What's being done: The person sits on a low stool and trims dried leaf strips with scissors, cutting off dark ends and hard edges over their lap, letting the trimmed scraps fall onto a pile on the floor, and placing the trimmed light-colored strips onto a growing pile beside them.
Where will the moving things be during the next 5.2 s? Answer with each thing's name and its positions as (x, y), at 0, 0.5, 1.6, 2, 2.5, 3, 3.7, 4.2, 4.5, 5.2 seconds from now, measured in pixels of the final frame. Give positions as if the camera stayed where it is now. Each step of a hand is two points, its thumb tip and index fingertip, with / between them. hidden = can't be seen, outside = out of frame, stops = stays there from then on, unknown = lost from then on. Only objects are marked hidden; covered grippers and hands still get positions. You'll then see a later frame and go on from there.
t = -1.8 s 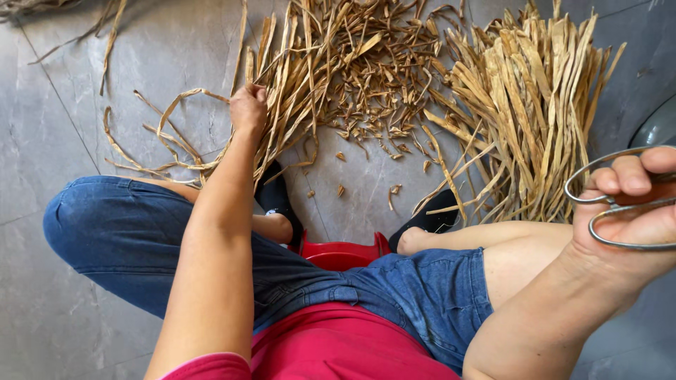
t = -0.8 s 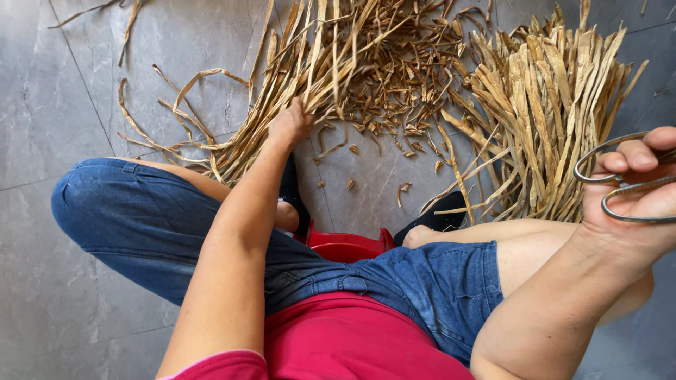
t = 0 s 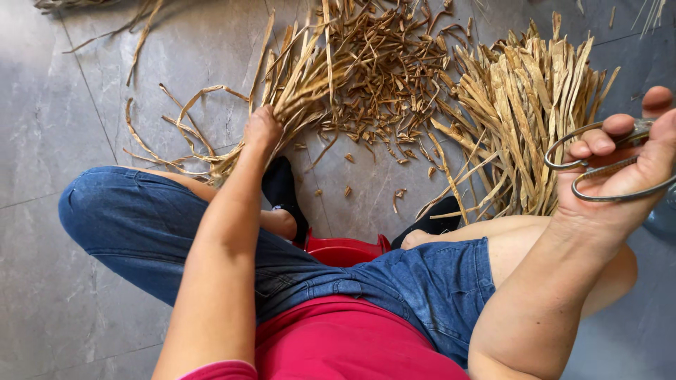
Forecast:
metal scissors: (628, 148) (632, 141) (427, 119) (465, 99) (520, 115) (502, 115) (641, 129) (466, 141) (453, 142) (454, 137)
bunch of dried leaf strips: (283, 103) (267, 112) (380, 104) (424, 123) (384, 128) (401, 148) (396, 160) (332, 128) (327, 118) (460, 146)
left hand: (278, 115)/(272, 108) (253, 117)/(251, 114) (369, 151)/(365, 113) (388, 160)/(393, 116) (388, 158)/(397, 139) (402, 180)/(402, 144) (360, 196)/(386, 162) (322, 128)/(341, 80) (324, 111)/(339, 75) (399, 200)/(403, 111)
right hand: (671, 132)/(648, 124) (652, 123)/(624, 118) (405, 127)/(406, 111) (411, 129)/(427, 99) (466, 122)/(492, 107) (447, 132)/(482, 121) (573, 123)/(610, 126) (458, 147)/(443, 138) (448, 138)/(423, 129) (403, 156)/(435, 112)

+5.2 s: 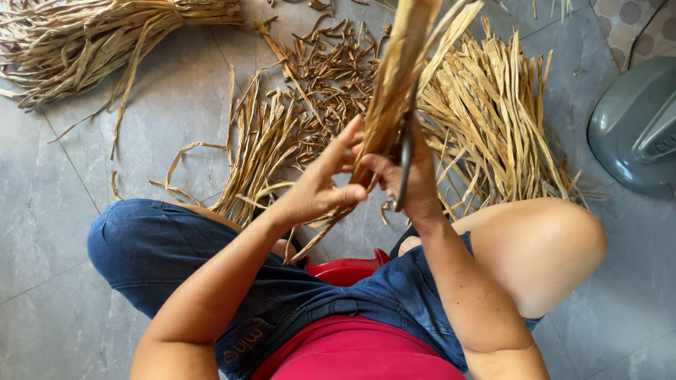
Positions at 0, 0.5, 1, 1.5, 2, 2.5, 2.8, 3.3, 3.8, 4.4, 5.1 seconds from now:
metal scissors: (407, 132) (367, 152) (432, 122) (386, 89) (449, 64) (435, 75) (451, 71) (402, 127) (420, 105) (435, 68) (377, 116)
bunch of dried leaf strips: (382, 127) (328, 127) (326, 134) (347, 124) (344, 117) (339, 121) (326, 122) (297, 115) (301, 119) (341, 131) (340, 128)
left hand: (368, 199)/(355, 119) (348, 141)/(351, 158) (351, 145)/(353, 137) (370, 150)/(345, 122) (349, 134)/(365, 125) (344, 143)/(363, 144) (337, 138)/(346, 128) (308, 124)/(315, 118) (317, 130)/(323, 120) (359, 148)/(373, 136) (360, 138)/(359, 140)
right hand: (365, 159)/(385, 115) (346, 167)/(361, 120) (397, 143)/(414, 117) (357, 123)/(383, 94) (405, 97)/(434, 62) (397, 109)/(420, 74) (415, 99)/(433, 63) (385, 162)/(389, 117) (400, 137)/(403, 111) (392, 114)/(410, 83) (364, 137)/(377, 102)

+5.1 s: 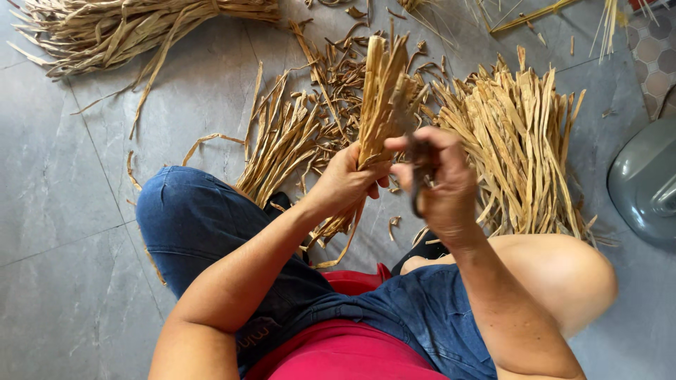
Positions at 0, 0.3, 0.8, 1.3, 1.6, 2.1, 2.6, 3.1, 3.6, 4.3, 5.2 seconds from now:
metal scissors: (413, 148) (371, 162) (479, 114) (493, 109) (444, 144) (444, 148) (402, 164) (403, 163) (425, 150) (422, 159) (419, 159)
bunch of dried leaf strips: (370, 148) (383, 138) (364, 152) (352, 146) (332, 136) (336, 141) (340, 143) (335, 140) (332, 139) (330, 140) (335, 145)
left hand: (389, 161)/(387, 162) (394, 175)/(393, 175) (383, 167)/(389, 170) (369, 157)/(373, 156) (346, 139)/(349, 138) (354, 147)/(358, 150) (338, 128)/(373, 133) (332, 123)/(366, 139) (347, 142)/(356, 138) (352, 146)/(353, 141) (357, 153)/(360, 145)
right hand: (397, 166)/(416, 136) (381, 172)/(382, 145) (450, 133)/(482, 105) (453, 138)/(490, 109) (418, 172)/(435, 134) (422, 168)/(427, 151) (390, 197)/(406, 157) (392, 194)/(405, 157) (406, 183)/(421, 152) (407, 189)/(412, 164) (401, 192)/(408, 168)

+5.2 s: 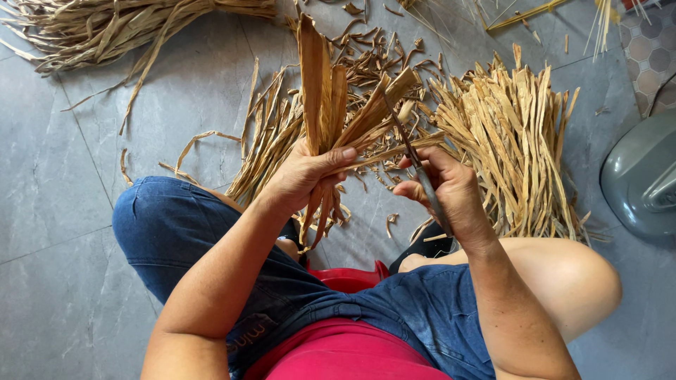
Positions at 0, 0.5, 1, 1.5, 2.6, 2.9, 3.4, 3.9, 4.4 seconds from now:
metal scissors: (414, 156) (485, 113) (543, 102) (495, 110) (482, 109) (424, 152) (436, 140) (453, 124) (439, 129)
bunch of dried leaf strips: (327, 142) (358, 157) (367, 157) (369, 154) (328, 134) (326, 137) (329, 140) (358, 164) (365, 161)
left hand: (350, 151)/(353, 143) (374, 173)/(382, 174) (387, 180)/(390, 176) (381, 164)/(396, 175) (348, 145)/(356, 132) (342, 142)/(353, 133) (351, 149)/(358, 140) (381, 175)/(395, 170) (391, 183)/(398, 177)
right hand: (396, 191)/(403, 166) (431, 144)/(453, 119) (475, 110)/(516, 97) (435, 132)/(466, 104) (440, 144)/(464, 105) (399, 184)/(410, 139) (419, 164)/(420, 148) (414, 149)/(432, 124) (405, 147)/(424, 120)

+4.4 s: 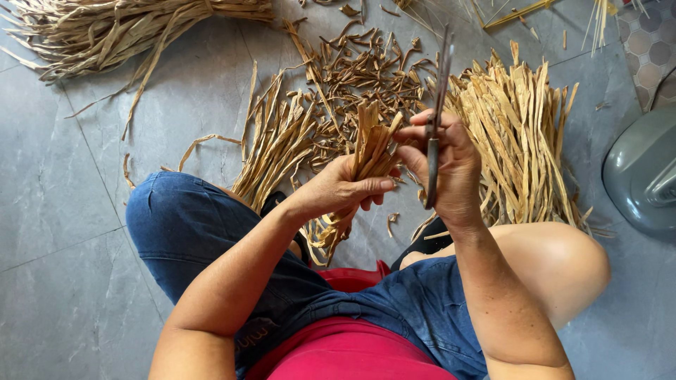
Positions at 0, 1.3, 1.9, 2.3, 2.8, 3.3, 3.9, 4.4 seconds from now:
metal scissors: (434, 132) (414, 136) (412, 123) (633, 119) (561, 113) (525, 105) (551, 95) (467, 138)
bunch of dried leaf strips: (364, 164) (374, 170) (392, 144) (441, 115) (437, 126) (320, 81) (273, 80) (311, 101)
left hand: (390, 184)/(397, 179) (398, 186)/(390, 167) (395, 171)/(374, 94) (325, 138)/(327, 89) (377, 129)/(415, 133) outside (259, 56)/(300, 55) (317, 108)/(335, 119)
right hand: (403, 150)/(420, 123) (399, 150)/(418, 120) (374, 160)/(401, 120) (585, 93)/(602, 91) (490, 121)/(526, 97) (459, 132)/(479, 110) (512, 102)/(536, 97) (435, 163)/(451, 126)

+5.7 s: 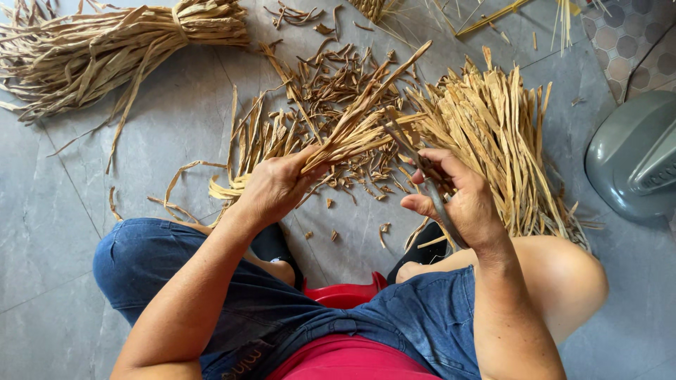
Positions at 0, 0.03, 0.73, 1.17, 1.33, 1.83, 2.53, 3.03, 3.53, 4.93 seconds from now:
metal scissors: (418, 161) (418, 162) (403, 166) (424, 156) (418, 158) (500, 131) (399, 162) (394, 167) (381, 138) (371, 168)
bunch of dried leaf strips: (322, 153) (322, 154) (330, 158) (328, 156) (330, 161) (291, 138) (268, 132) (254, 124) (273, 145) (296, 139)
left hand: (325, 169)/(327, 153) (325, 169)/(327, 153) (332, 173)/(332, 147) (327, 170)/(326, 141) (327, 176)/(332, 143) (299, 145)/(318, 141) (261, 123)/(302, 129) (241, 116)/(289, 117) (253, 140)/(308, 151) (299, 132)/(333, 139)
right hand: (403, 204)/(418, 156) (402, 204)/(417, 156) (391, 202)/(399, 170) (405, 195)/(425, 156) (403, 197)/(419, 161) (476, 157)/(470, 139) (381, 191)/(388, 168) (391, 182)/(374, 175) (395, 143)/(363, 144) (361, 186)/(357, 179)

